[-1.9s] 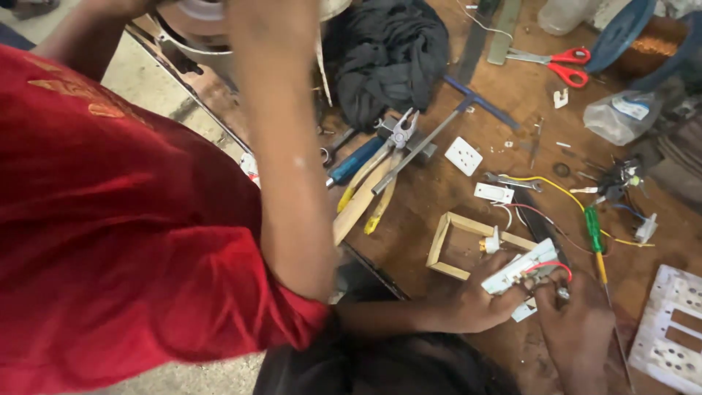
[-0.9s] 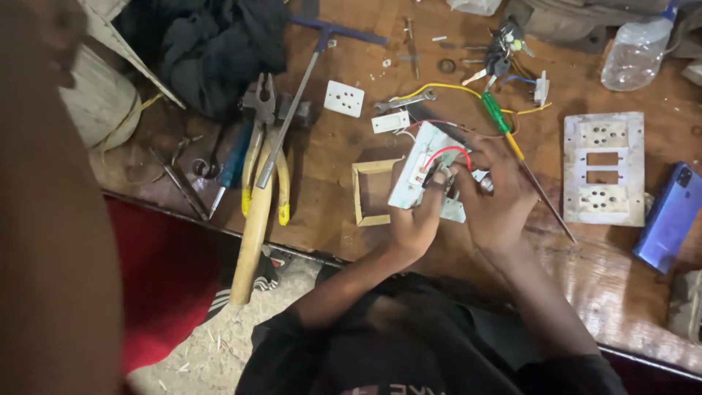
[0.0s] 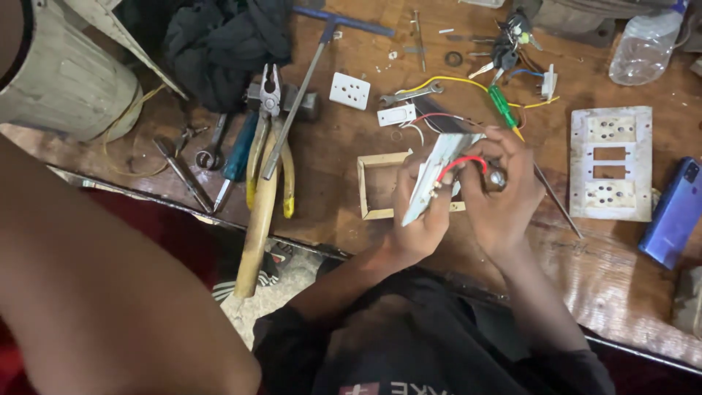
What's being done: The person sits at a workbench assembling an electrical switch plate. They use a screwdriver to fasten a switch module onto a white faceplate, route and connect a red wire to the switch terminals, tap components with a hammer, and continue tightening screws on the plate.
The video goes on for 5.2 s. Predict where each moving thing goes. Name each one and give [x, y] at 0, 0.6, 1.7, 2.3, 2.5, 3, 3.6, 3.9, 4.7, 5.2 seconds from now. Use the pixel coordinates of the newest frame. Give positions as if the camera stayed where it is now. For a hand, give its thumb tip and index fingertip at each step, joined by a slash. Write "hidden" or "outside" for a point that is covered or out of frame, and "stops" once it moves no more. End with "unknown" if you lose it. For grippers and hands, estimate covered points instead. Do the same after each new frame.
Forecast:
white switch faceplate: [441, 176] [438, 159] [458, 168] [456, 165] [457, 161] [462, 170] [471, 182] [471, 185] [473, 179] [454, 145]
short red wire: [467, 159] [463, 163] [493, 124] [494, 133] [502, 134] [504, 132] [508, 134] [511, 139] [509, 133] [488, 148]
amber-handled screwdriver: [496, 178] [488, 196] [550, 159] [530, 194] [519, 191] [594, 176] [617, 172] [630, 170] [624, 114] [515, 179]
left hand: [448, 175]/[439, 156] [450, 169]/[444, 151] [460, 158]/[467, 141] [465, 165]/[467, 137] [465, 162]/[467, 139] [468, 163]/[476, 152] [477, 174]/[484, 153] [476, 172]/[484, 159] [472, 180]/[481, 155] [457, 163]/[449, 148]
right hand: [467, 160]/[493, 129] [483, 176]/[483, 154] [500, 181]/[473, 172] [505, 166]/[505, 159] [504, 160]/[505, 156] [515, 176]/[491, 155] [514, 184]/[506, 170] [531, 186]/[503, 173] [515, 195]/[504, 167] [478, 155]/[488, 150]

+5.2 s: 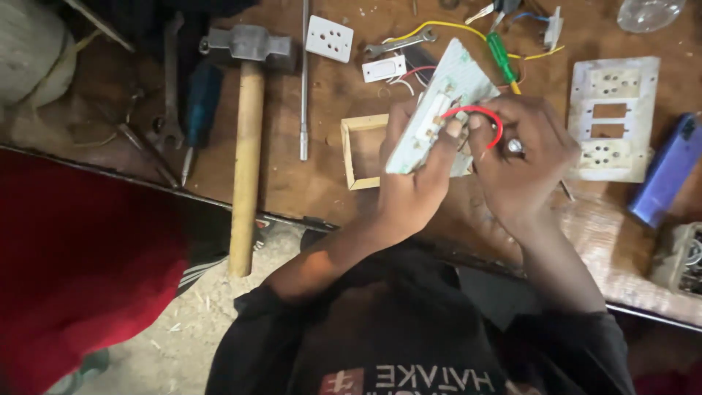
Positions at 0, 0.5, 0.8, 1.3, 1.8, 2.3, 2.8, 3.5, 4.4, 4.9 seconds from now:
white switch faceplate: [448, 110] [444, 151] [444, 144] [443, 122] [449, 126] [456, 123] [466, 127] [459, 128] [460, 133] [472, 142]
short red wire: [486, 112] [483, 172] [482, 161] [465, 122] [471, 123] [480, 133] [491, 150] [474, 147] [473, 155] [493, 166]
amber-handled screwdriver: [514, 146] [504, 149] [524, 156] [547, 126] [551, 136] [556, 146] [560, 158] [556, 161] [565, 148] [575, 149]
left hand: [452, 130]/[443, 113] [462, 151]/[447, 138] [460, 159]/[437, 136] [450, 137]/[446, 123] [455, 140]/[453, 126] [460, 145]/[449, 121] [471, 151]/[458, 128] [463, 156]/[456, 137] [458, 159]/[456, 146] [466, 161]/[462, 139]
right hand: [474, 121]/[485, 114] [480, 127]/[490, 120] [484, 121]/[502, 111] [514, 113]/[521, 94] [504, 112]/[517, 88] [506, 116]/[526, 83] [506, 127]/[533, 86] [517, 124]/[531, 88] [506, 139]/[530, 102] [535, 139]/[540, 121]

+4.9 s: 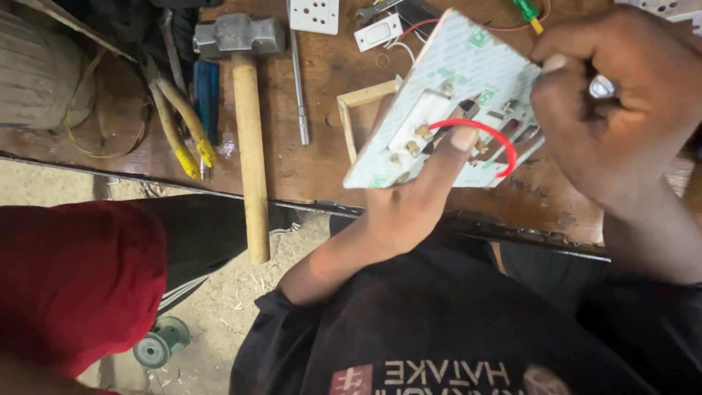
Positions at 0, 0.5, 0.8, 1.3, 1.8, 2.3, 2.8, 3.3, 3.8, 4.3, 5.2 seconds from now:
white switch faceplate: [461, 104] [451, 111] [470, 144] [444, 119] [439, 94] [431, 96] [433, 100] [432, 106] [455, 109] [407, 85] [412, 94]
short red wire: [490, 131] [491, 146] [497, 207] [486, 156] [496, 103] [473, 113] [460, 94] [455, 91] [466, 104] [443, 39] [445, 45]
amber-handled screwdriver: [601, 88] [582, 147] [570, 163] [533, 148] [549, 119] hidden hidden hidden hidden hidden [496, 66]
left hand: [451, 134]/[445, 105] [466, 140]/[444, 109] [490, 169]/[452, 153] [463, 158]/[437, 130] [449, 119]/[436, 93] [453, 129]/[438, 105] [444, 112]/[436, 108] [445, 115]/[436, 105] [448, 121]/[439, 104] [412, 122]/[403, 61] [380, 69]/[369, 17]
right hand: [546, 83]/[550, 59] [512, 114]/[533, 85] [497, 130]/[522, 104] [503, 101]/[514, 85] [501, 83]/[516, 62] [502, 79]/[523, 10] [504, 73]/[510, 6] [522, 86]/[512, 28] [555, 96]/[557, 45] [440, 110]/[441, 69] [459, 71]/[466, 43]

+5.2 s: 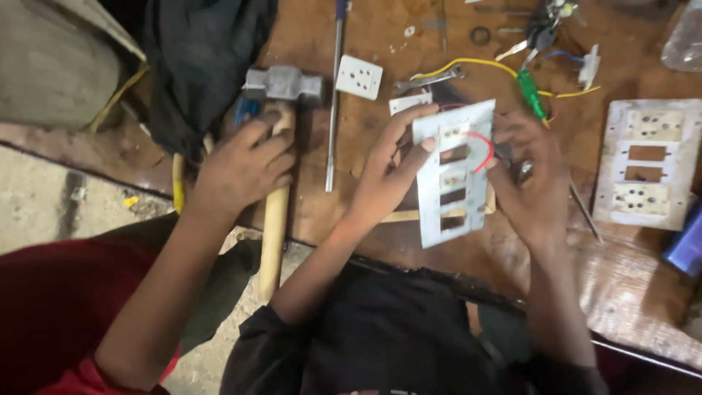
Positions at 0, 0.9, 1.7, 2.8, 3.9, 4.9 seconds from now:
white switch faceplate: [453, 173] [435, 190] [431, 194] [424, 193] [429, 205] [392, 179]
short red wire: [488, 143] [461, 168] [457, 169] [459, 158] [469, 174] [388, 140]
amber-handled screwdriver: [525, 168] [595, 157] [554, 171] [490, 152] [496, 164] [457, 152]
left hand: [434, 149]/[432, 107] [428, 149]/[424, 122] [435, 164]/[417, 121] [434, 157]/[437, 141] [440, 168]/[446, 154] [382, 141]/[377, 132]
right hand: [493, 163]/[504, 144] [592, 150]/[636, 129] [595, 168]/[587, 151] [481, 150]/[511, 136] [496, 176]/[528, 152] [445, 188]/[457, 169]

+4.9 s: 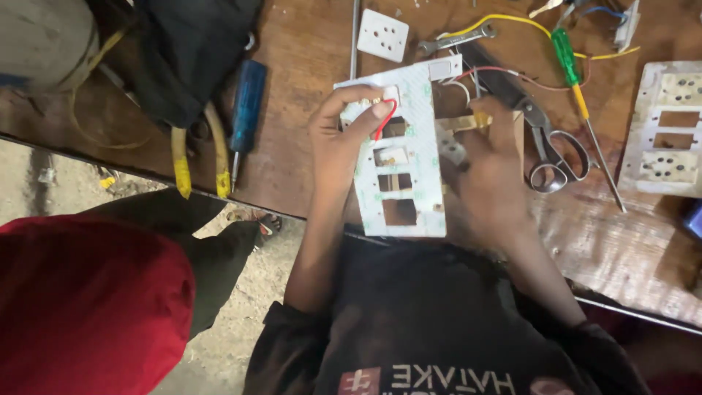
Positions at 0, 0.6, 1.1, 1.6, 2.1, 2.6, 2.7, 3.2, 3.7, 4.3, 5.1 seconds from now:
white switch faceplate: [395, 151] [410, 154] [419, 158] [422, 157] [425, 158] [423, 162] [422, 162] [426, 161] [426, 160] [422, 159] [419, 159]
short red wire: [392, 110] [436, 115] [454, 122] [456, 123] [460, 121] [454, 128] [453, 126] [459, 121] [460, 123] [458, 120] [456, 127]
amber-handled screwdriver: [463, 123] [535, 79] [516, 112] [508, 121] [484, 107] [471, 107] [469, 107] [470, 104] [472, 97] [472, 103] [485, 107]
left hand: [386, 110]/[380, 102] [410, 118]/[412, 99] [423, 120]/[427, 107] [425, 120]/[432, 103] [428, 122]/[431, 103] [427, 121]/[429, 106] [429, 121]/[429, 107] [429, 120]/[428, 103] [430, 123]/[429, 105] [427, 123]/[427, 108] [425, 120]/[419, 102]
right hand: [449, 162]/[462, 141] [517, 119]/[528, 70] [500, 110]/[576, 75] [497, 121]/[557, 111] [462, 115]/[508, 93] [451, 117]/[486, 98] [448, 118]/[480, 98] [458, 113]/[491, 89] [464, 100]/[489, 77] [496, 113]/[472, 102] [508, 123]/[464, 108]

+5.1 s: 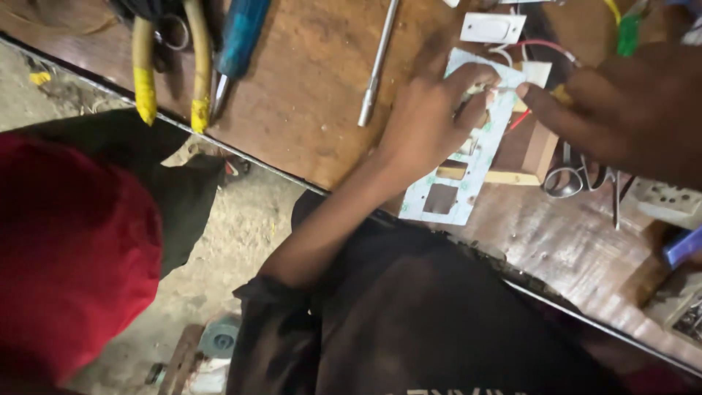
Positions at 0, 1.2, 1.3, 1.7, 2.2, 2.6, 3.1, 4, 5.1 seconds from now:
white switch faceplate: [463, 138] [453, 133] [451, 134] [447, 137] [446, 138] [446, 135] [460, 137] [458, 150] [462, 140]
short red wire: [523, 114] [505, 83] [500, 88] [499, 87] [497, 86] [495, 84] [532, 26] [544, 22] [544, 22]
amber-handled screwdriver: [557, 94] [538, 92] [565, 90] [487, 81] [500, 79] [514, 86] [594, 40] [514, 102] [510, 88]
left hand: [484, 91]/[490, 67] [477, 90]/[478, 72] [474, 89]/[476, 68] [469, 90]/[475, 46] [474, 99]/[476, 58] [472, 99]/[477, 66] [476, 98]/[485, 63] [486, 106]/[494, 61] [488, 96]/[489, 46]
right hand: [574, 122]/[532, 89] [509, 100]/[530, 100] [522, 95]/[547, 78] [484, 89]/[492, 80] [495, 85]/[504, 77] [508, 94]/[515, 75] [568, 39]/outside [497, 104]/[512, 89] [495, 90]/[511, 68]

